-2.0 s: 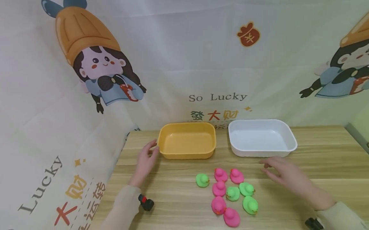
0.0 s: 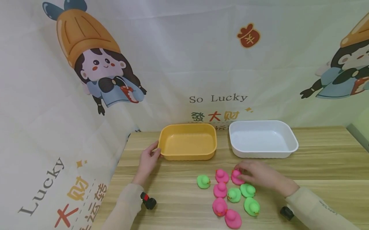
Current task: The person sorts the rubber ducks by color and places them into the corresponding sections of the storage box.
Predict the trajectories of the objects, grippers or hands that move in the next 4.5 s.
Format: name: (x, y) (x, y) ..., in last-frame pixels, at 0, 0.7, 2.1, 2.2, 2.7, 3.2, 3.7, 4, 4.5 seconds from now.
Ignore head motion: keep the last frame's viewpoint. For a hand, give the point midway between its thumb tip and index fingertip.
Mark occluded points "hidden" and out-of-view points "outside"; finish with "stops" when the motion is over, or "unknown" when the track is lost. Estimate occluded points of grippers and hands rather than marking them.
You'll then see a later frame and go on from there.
pink rubber duck: (237, 176) (238, 172) (209, 139) (208, 139) (204, 144) stops
right hand: (228, 170) (228, 165) (200, 135) (199, 136) (197, 139) (197, 141) (196, 141) (197, 137) (204, 142)

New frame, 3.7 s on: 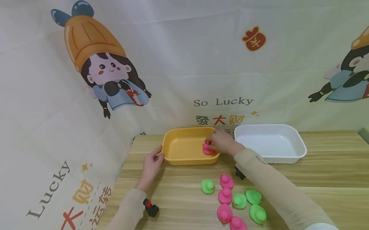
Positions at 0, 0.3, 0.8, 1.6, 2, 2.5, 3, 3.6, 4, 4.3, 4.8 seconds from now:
pink rubber duck: (227, 181) (227, 181) (227, 181) (227, 181) (226, 180) (227, 179) (227, 173) (214, 155) (207, 143) (208, 138) (209, 138)
right hand: (200, 144) (201, 140) (208, 145) (217, 173) (217, 174) (217, 173) (217, 167) (205, 151) (199, 140) (200, 135) (200, 136)

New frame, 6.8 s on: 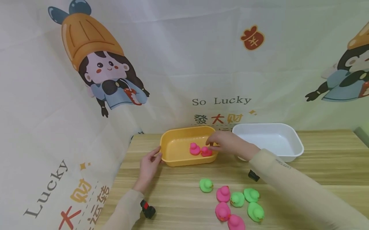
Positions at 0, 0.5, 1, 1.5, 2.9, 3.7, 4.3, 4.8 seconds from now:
pink rubber duck: (223, 194) (223, 194) (223, 194) (223, 193) (220, 156) (209, 139) (204, 138) (206, 142)
right hand: (202, 146) (212, 159) (216, 179) (216, 184) (214, 150) (204, 135) (199, 134) (201, 138)

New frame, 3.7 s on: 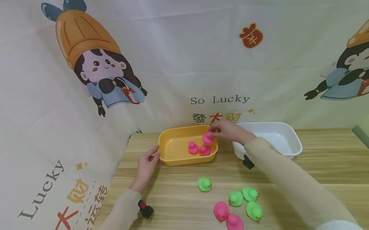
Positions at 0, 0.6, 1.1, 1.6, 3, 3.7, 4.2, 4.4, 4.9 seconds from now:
right hand: (202, 134) (197, 133) (200, 137) (201, 135) (223, 180) (226, 210) (225, 216) stops

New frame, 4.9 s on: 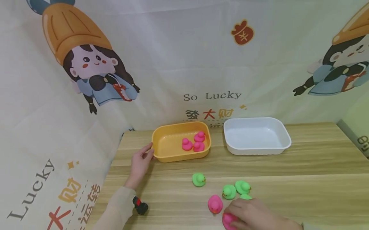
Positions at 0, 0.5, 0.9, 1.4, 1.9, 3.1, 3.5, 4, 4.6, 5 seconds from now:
pink rubber duck: (229, 221) (229, 199) (223, 168) (214, 143) (205, 129) (190, 131) (190, 134) stops
right hand: (219, 212) (218, 190) (214, 161) (205, 138) (198, 125) (184, 127) (184, 129) (185, 130) (189, 136) (196, 140)

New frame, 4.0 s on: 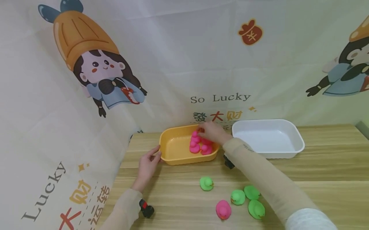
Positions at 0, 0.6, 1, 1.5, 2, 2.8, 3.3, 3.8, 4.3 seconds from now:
pink rubber duck: (223, 210) (223, 210) (223, 210) (223, 210) (223, 210) (221, 210) (215, 220) (213, 217) (198, 182)
right hand: (192, 132) (196, 138) (203, 142) (210, 153) (212, 185) (216, 209) (210, 213) (206, 210) (192, 177)

